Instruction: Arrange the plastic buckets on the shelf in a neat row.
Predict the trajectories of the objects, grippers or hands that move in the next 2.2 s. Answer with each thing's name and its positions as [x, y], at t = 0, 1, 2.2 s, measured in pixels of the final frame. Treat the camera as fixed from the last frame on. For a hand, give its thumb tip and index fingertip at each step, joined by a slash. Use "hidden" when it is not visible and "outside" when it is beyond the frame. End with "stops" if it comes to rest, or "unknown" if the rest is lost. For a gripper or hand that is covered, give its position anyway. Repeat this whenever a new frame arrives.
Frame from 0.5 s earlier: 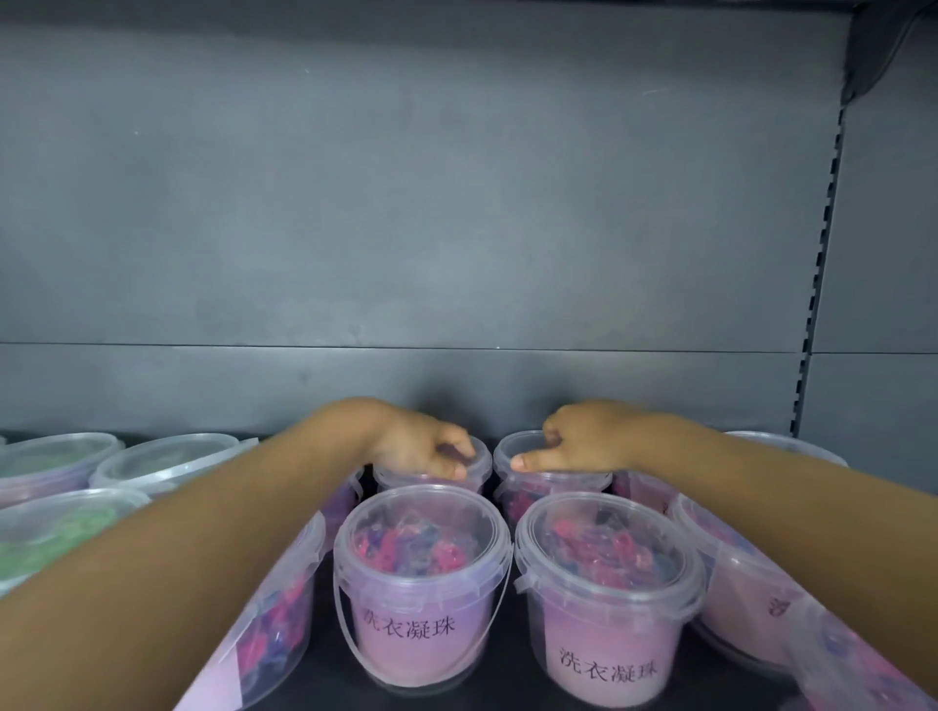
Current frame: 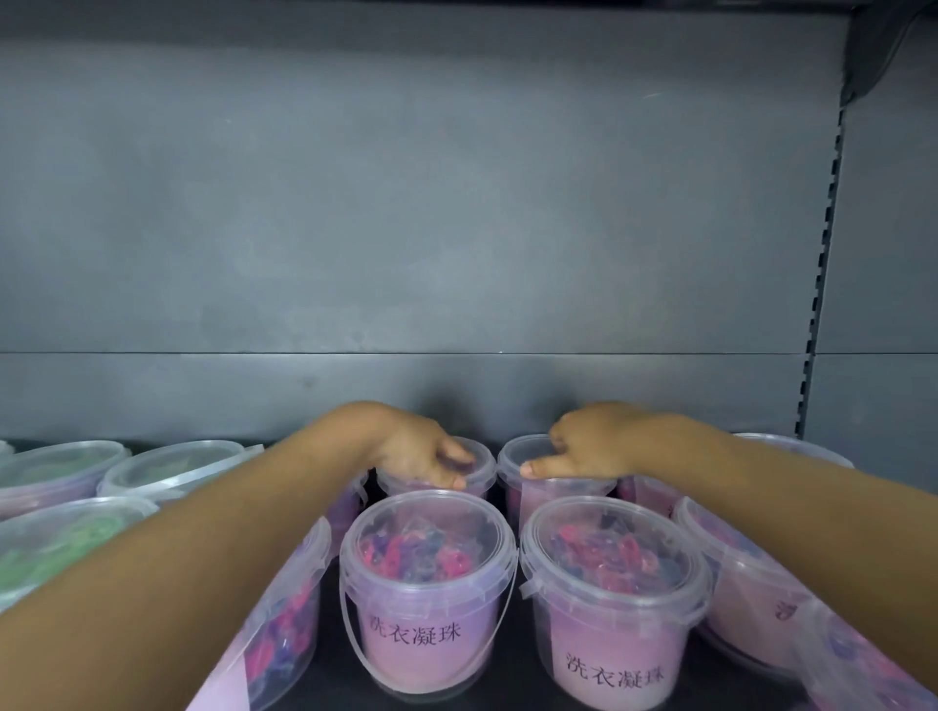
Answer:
left hand: [465, 488]/[470, 463] [440, 509]/[447, 478] [460, 550]/[457, 507]
right hand: [519, 470]/[573, 470] [562, 508]/[547, 473] [548, 539]/[561, 506]

